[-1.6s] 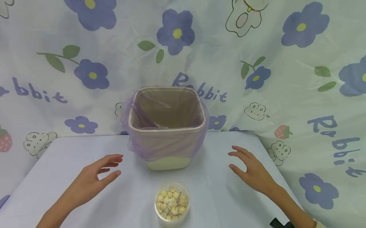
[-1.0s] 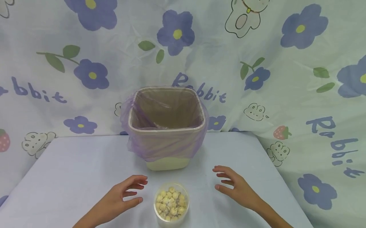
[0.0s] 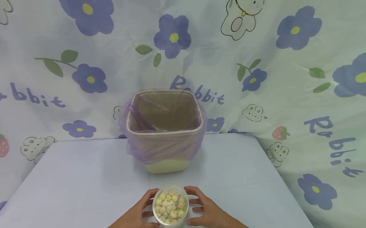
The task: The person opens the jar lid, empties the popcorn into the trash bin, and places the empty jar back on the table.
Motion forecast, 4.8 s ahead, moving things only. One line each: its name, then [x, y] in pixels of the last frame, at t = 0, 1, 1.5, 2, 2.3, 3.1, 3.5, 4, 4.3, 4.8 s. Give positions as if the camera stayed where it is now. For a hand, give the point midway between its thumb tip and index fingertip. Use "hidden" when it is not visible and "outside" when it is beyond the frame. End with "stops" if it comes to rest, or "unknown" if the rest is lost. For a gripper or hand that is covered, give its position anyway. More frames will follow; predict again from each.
clear plastic jar: [170, 210] [176, 199] [180, 190] [186, 181] [185, 178] [184, 180] [186, 170] [187, 177] [184, 181] [188, 172]
translucent round jar lid: [170, 205] [177, 193] [180, 182] [188, 171] [187, 169] [187, 166] [187, 161] [189, 165] [187, 169] [190, 162]
yellow popcorn: [170, 207] [176, 196] [180, 188] [186, 178] [185, 175] [184, 176] [186, 165] [187, 172] [185, 176] [188, 167]
left hand: [155, 206] [160, 196] [163, 187] [169, 175] [168, 169] [178, 165] [181, 162] [176, 159] [179, 166] [180, 160]
right hand: [179, 203] [178, 196] [181, 188] [183, 178] [183, 175] [180, 174] [182, 169] [181, 174] [180, 178] [183, 170]

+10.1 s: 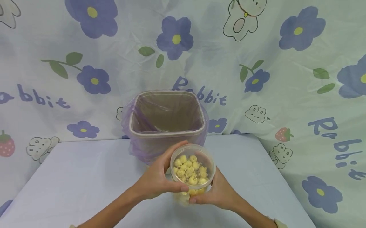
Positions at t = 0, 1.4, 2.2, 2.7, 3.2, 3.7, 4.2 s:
clear plastic jar: [190, 176] [205, 171] [218, 171] [222, 167] [225, 161] [226, 154] [229, 144]
translucent round jar lid: [193, 165] [123, 168] [105, 189] [99, 196] stops
yellow popcorn: [190, 172] [204, 168] [217, 168] [221, 165] [224, 159] [225, 151] [227, 143]
left hand: [183, 163] [111, 170] [91, 181] [87, 193] [89, 190] [99, 153] [112, 127]
right hand: [185, 175] [199, 169] [213, 169] [219, 165] [221, 159] [222, 151] [225, 141]

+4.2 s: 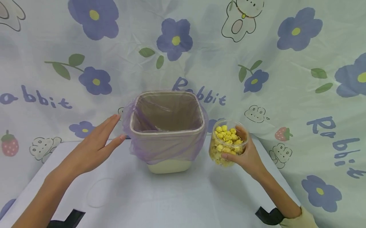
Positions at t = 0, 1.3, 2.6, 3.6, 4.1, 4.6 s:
clear plastic jar: [228, 143] [230, 123] [215, 89] [202, 89] [198, 90] [198, 90]
yellow popcorn: [226, 142] [230, 123] [216, 90] [202, 92] [198, 94] [197, 94]
left hand: [113, 127] [141, 104] unknown
right hand: [224, 140] [227, 119] [212, 90] [198, 90] [193, 91] [192, 91]

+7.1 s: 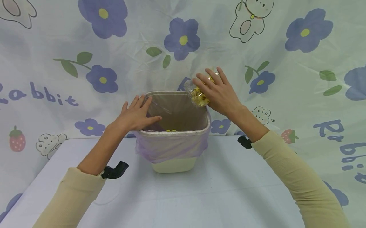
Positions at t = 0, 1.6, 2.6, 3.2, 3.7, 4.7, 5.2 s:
clear plastic jar: [203, 87] [199, 85] [205, 87] [233, 96] [247, 121] [245, 155] hidden
yellow popcorn: [200, 96] [192, 109] [167, 130] stops
right hand: [194, 89] [191, 90] [202, 88] [230, 93] [244, 118] [242, 155] unknown

